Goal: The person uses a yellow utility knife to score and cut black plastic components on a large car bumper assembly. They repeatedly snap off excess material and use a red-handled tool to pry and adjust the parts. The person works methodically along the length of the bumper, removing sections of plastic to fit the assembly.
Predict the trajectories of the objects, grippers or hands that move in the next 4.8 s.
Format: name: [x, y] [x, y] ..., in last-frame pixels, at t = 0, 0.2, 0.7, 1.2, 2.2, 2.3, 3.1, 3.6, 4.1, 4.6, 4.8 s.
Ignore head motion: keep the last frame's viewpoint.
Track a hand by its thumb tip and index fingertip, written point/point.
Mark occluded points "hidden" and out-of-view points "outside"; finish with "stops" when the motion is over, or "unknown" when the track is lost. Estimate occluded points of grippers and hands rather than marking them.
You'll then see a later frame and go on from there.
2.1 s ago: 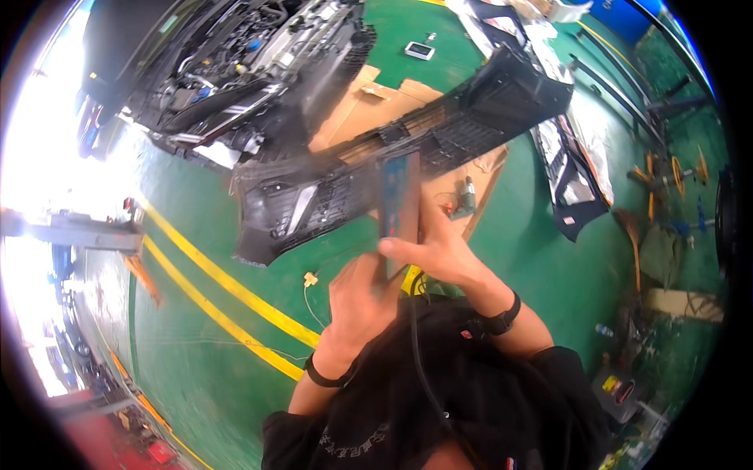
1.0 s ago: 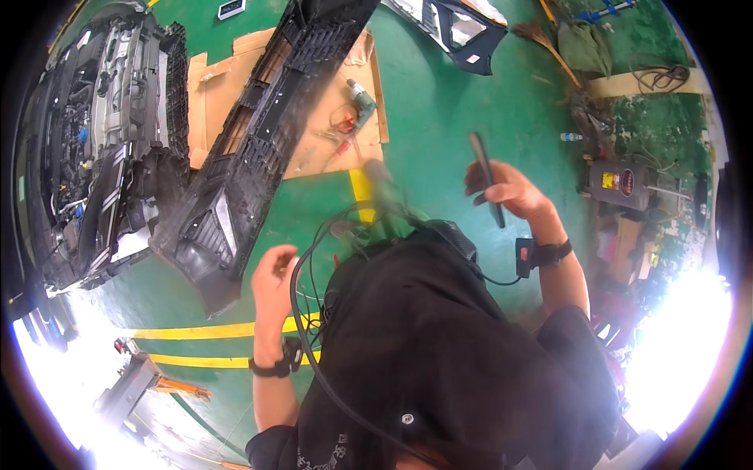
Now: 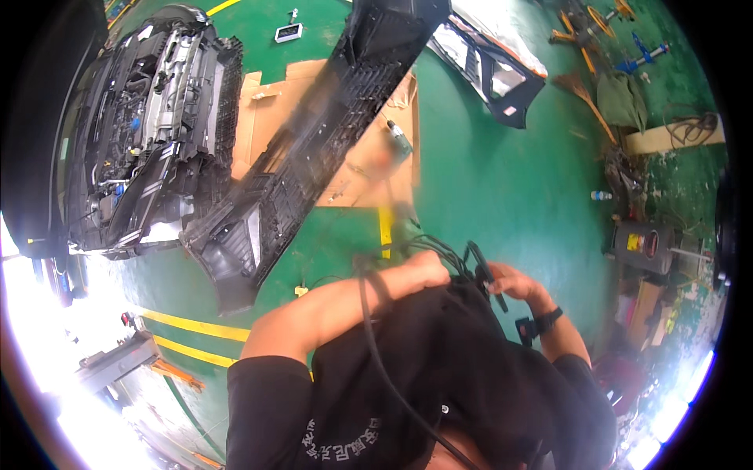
smartphone: [488, 277] [504, 295] [523, 245] [389, 148] [429, 127] [428, 127] [404, 127] stops
left hand: [449, 281]/[434, 276] [467, 289]/[466, 285] [409, 264]/[405, 266] [336, 225]/[349, 231] [343, 181]/[346, 185] [343, 183]/[344, 189] [313, 192]/[317, 194] [339, 197]/[336, 192] [340, 198]/[338, 196] stops
right hand: [489, 290]/[475, 280] [509, 312]/[491, 303] [519, 254]/[515, 241] [396, 172]/[403, 141] [418, 131]/[428, 127] [418, 131]/[428, 124] [397, 135]/[395, 130] [383, 185]/[384, 183] [370, 174]/[366, 166] stops

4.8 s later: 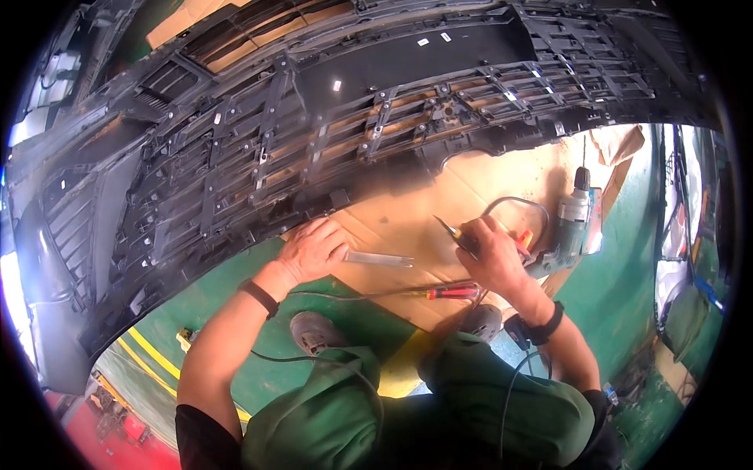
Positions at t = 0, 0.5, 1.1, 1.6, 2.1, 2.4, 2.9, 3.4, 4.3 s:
yellow utility knife: [461, 240] [476, 210] [453, 235] [389, 225] [382, 224] [378, 207] [375, 189] stops
left hand: [345, 248]/[340, 243] [341, 248]/[338, 245] [340, 252]/[336, 249] [342, 251]/[339, 245] [342, 247]/[341, 244] [339, 248]/[344, 240] [367, 233]/[388, 210] [362, 221]/[388, 205] [369, 215]/[390, 206]
right hand: [464, 251]/[469, 234] [477, 212]/[471, 206] [454, 239]/[451, 248] [390, 232]/[393, 244] [378, 233]/[382, 247] [373, 220]/[377, 230] [370, 221]/[380, 226] [370, 219]/[383, 224] [374, 242]/[386, 233]

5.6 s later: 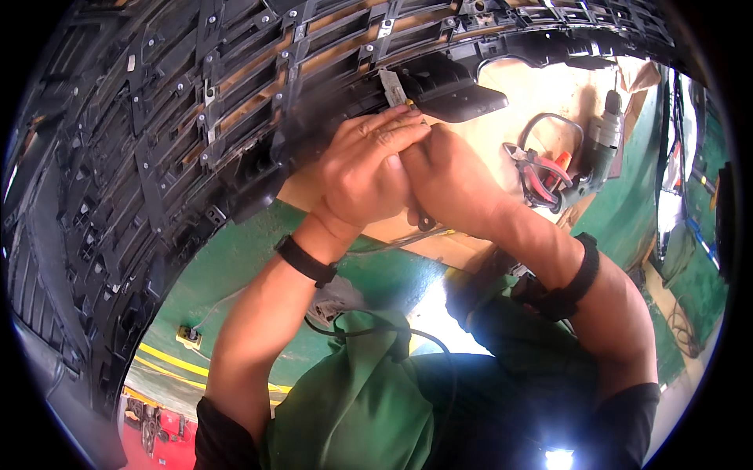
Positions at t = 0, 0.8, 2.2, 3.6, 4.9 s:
yellow utility knife: [404, 103] [403, 103] [400, 103] [409, 127] [414, 158]
left hand: [397, 138]/[422, 130] [401, 139]/[421, 131] [399, 140]/[420, 127] [438, 213]/[394, 161] [411, 189]/[382, 144]
right hand: [398, 149]/[409, 174] [401, 146]/[413, 172] [400, 145]/[410, 166] [404, 139]/[408, 160] [421, 179]/[434, 182]

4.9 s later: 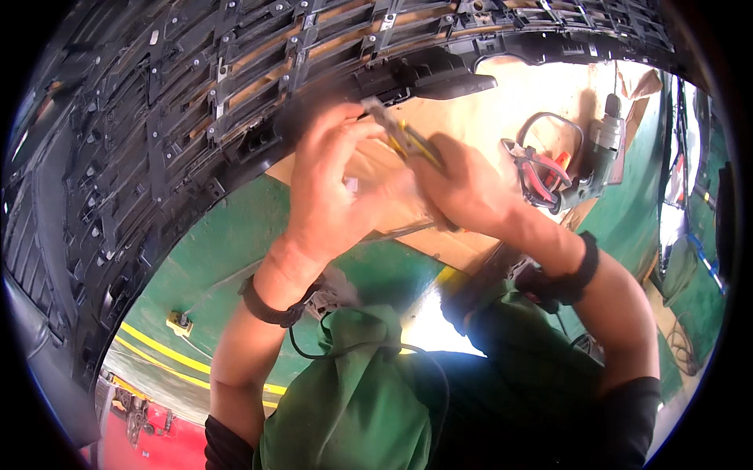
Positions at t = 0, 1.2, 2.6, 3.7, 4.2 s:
yellow utility knife: [409, 147] [509, 81] [507, 89] [506, 88] [500, 86]
black plastic car bumper with grille: [406, 21] outside stops
left hand: [405, 173]/[377, 127] [375, 116]/[363, 94] [359, 135]/[363, 103] [371, 130]/[363, 105] [368, 131]/[360, 107]
right hand: [415, 166]/[429, 172] [512, 82]/[506, 106] [509, 89]/[503, 108] [504, 92]/[498, 95] [498, 94]/[492, 97]

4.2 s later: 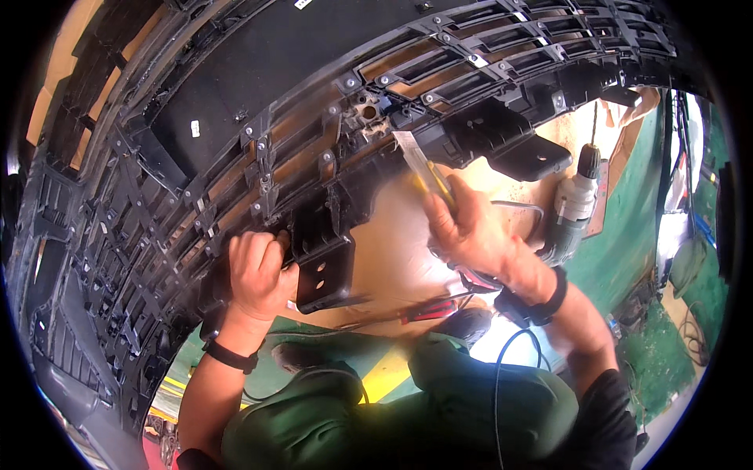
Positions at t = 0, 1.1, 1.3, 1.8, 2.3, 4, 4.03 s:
yellow utility knife: [429, 181] [426, 175] [423, 179] [421, 169] [424, 170] [416, 174] [416, 174]
left hand: [295, 260]/[285, 237] [293, 257]/[286, 238] [295, 255]/[286, 235] [304, 254]/[280, 238] [303, 249]/[282, 230] [303, 242]/[282, 238] [303, 243]/[282, 238]
right hand: [421, 202]/[424, 190] [418, 195]/[432, 208] [413, 199]/[425, 208] [415, 194]/[430, 208] [418, 188]/[424, 192] [417, 183]/[413, 203] [416, 183]/[410, 200]

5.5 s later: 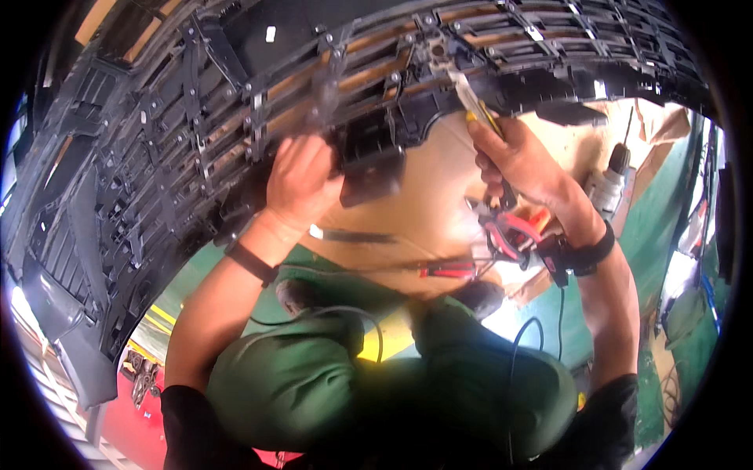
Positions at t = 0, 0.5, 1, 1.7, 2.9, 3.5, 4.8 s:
yellow utility knife: [481, 120] [468, 122] [470, 117] [473, 117] [462, 121] [460, 118] [466, 122]
left hand: [338, 178]/[326, 167] [338, 176]/[329, 164] [334, 171]/[328, 162] [340, 173]/[331, 164] [352, 171]/[327, 158] [345, 170]/[325, 158] [351, 167]/[329, 154]
right hand: [468, 126]/[468, 150] [454, 124]/[456, 149] [455, 125]/[461, 148] [465, 122]/[470, 148] [445, 124]/[444, 153] [446, 124]/[446, 151] [452, 120]/[452, 158]

